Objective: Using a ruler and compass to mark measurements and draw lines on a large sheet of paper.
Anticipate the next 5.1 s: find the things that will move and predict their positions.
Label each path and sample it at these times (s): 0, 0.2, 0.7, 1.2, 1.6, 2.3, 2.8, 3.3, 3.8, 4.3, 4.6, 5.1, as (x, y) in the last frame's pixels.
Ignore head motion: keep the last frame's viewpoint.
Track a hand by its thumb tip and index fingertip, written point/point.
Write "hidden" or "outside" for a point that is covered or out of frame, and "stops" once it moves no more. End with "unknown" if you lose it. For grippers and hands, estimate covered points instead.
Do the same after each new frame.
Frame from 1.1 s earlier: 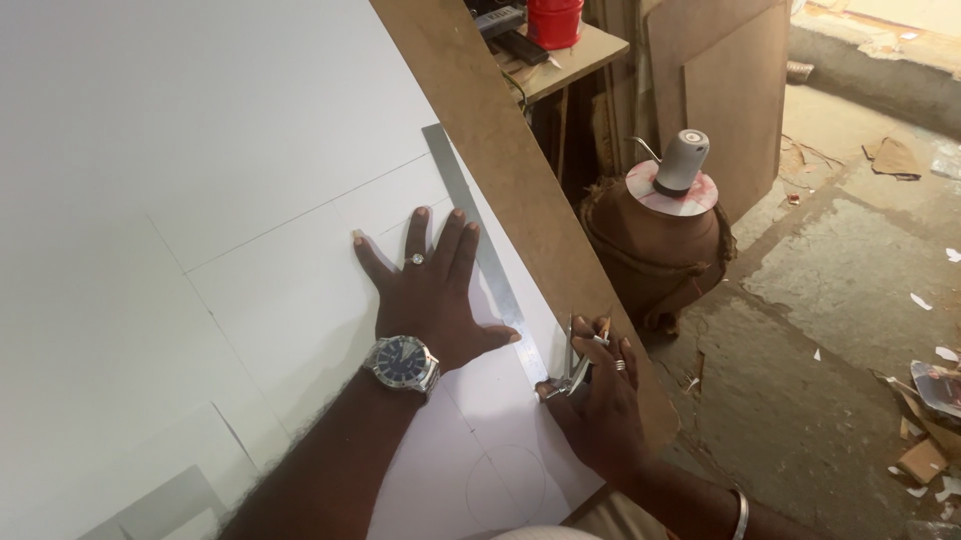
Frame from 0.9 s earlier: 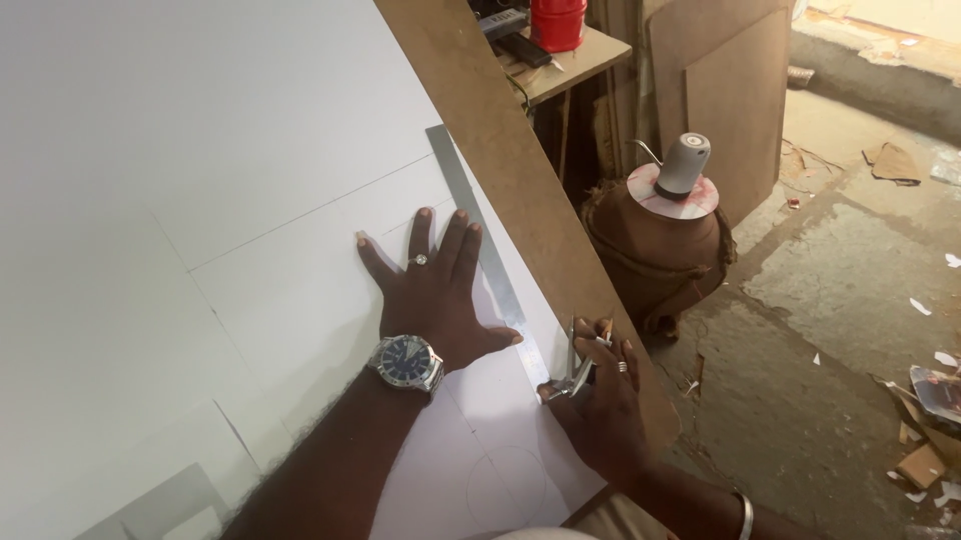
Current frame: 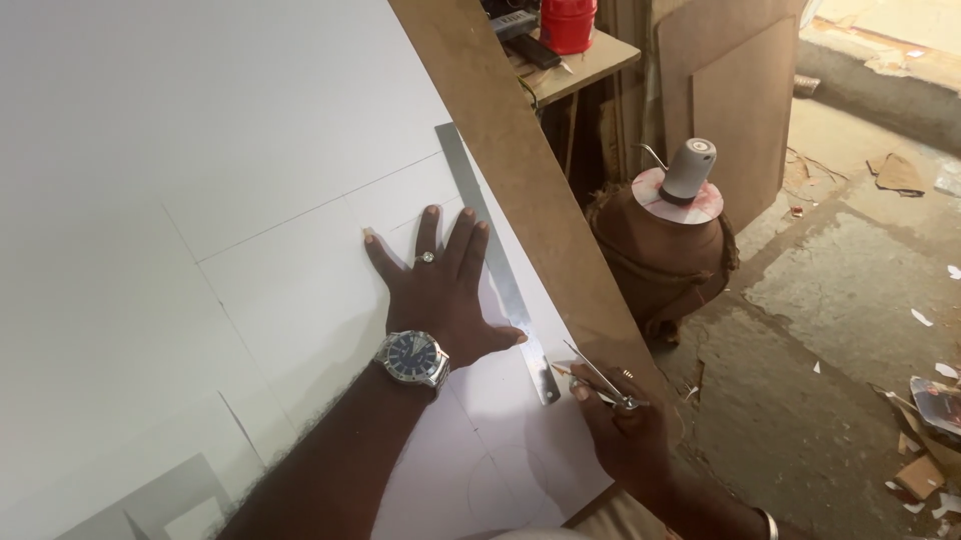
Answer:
steel ruler: (497, 262) (497, 262) (496, 261) (498, 265) (495, 266) (496, 265) (379, 305) (366, 351) (372, 321) (361, 317) (348, 310) (325, 282)
metal drawing compass with pencil: (601, 384) (595, 390) (590, 386) (555, 331) (506, 206) (617, 405) (647, 409) (639, 408) (638, 414) (637, 413) (636, 412) (633, 395)
left hand: (516, 342)/(474, 227) (517, 342)/(474, 225) (517, 341)/(473, 225) (517, 343)/(474, 225) (518, 345)/(477, 227) (518, 343)/(473, 225) (410, 387)/(352, 268) (412, 402)/(339, 308) (372, 326)/(371, 271) (370, 319)/(369, 272) (371, 295)/(367, 258) (353, 285)/(364, 254)
right hand: (580, 387)/(573, 368) (577, 393)/(569, 376) (576, 386)/(565, 368) (552, 337)/(539, 311) (492, 208)/(490, 195) (605, 415)/(595, 396) (628, 406)/(618, 379) (620, 409)/(609, 386) (620, 412)/(610, 395) (620, 412)/(610, 397) (619, 409)/(610, 393) (617, 400)/(606, 379)

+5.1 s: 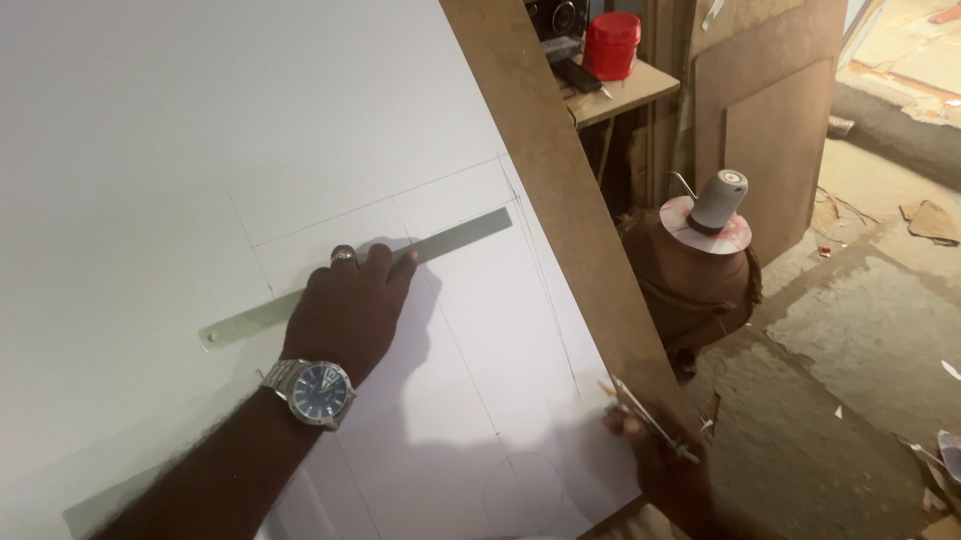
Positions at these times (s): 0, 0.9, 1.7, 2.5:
metal drawing compass with pencil: (647, 420) (504, 287) stops
left hand: (384, 284)/(397, 255) (391, 310)/(405, 260) (390, 303)/(408, 277) (397, 301)/(397, 264)
right hand: (631, 423)/(620, 401) (499, 297)/(500, 259) (499, 301)/(503, 268) (498, 301)/(501, 267)

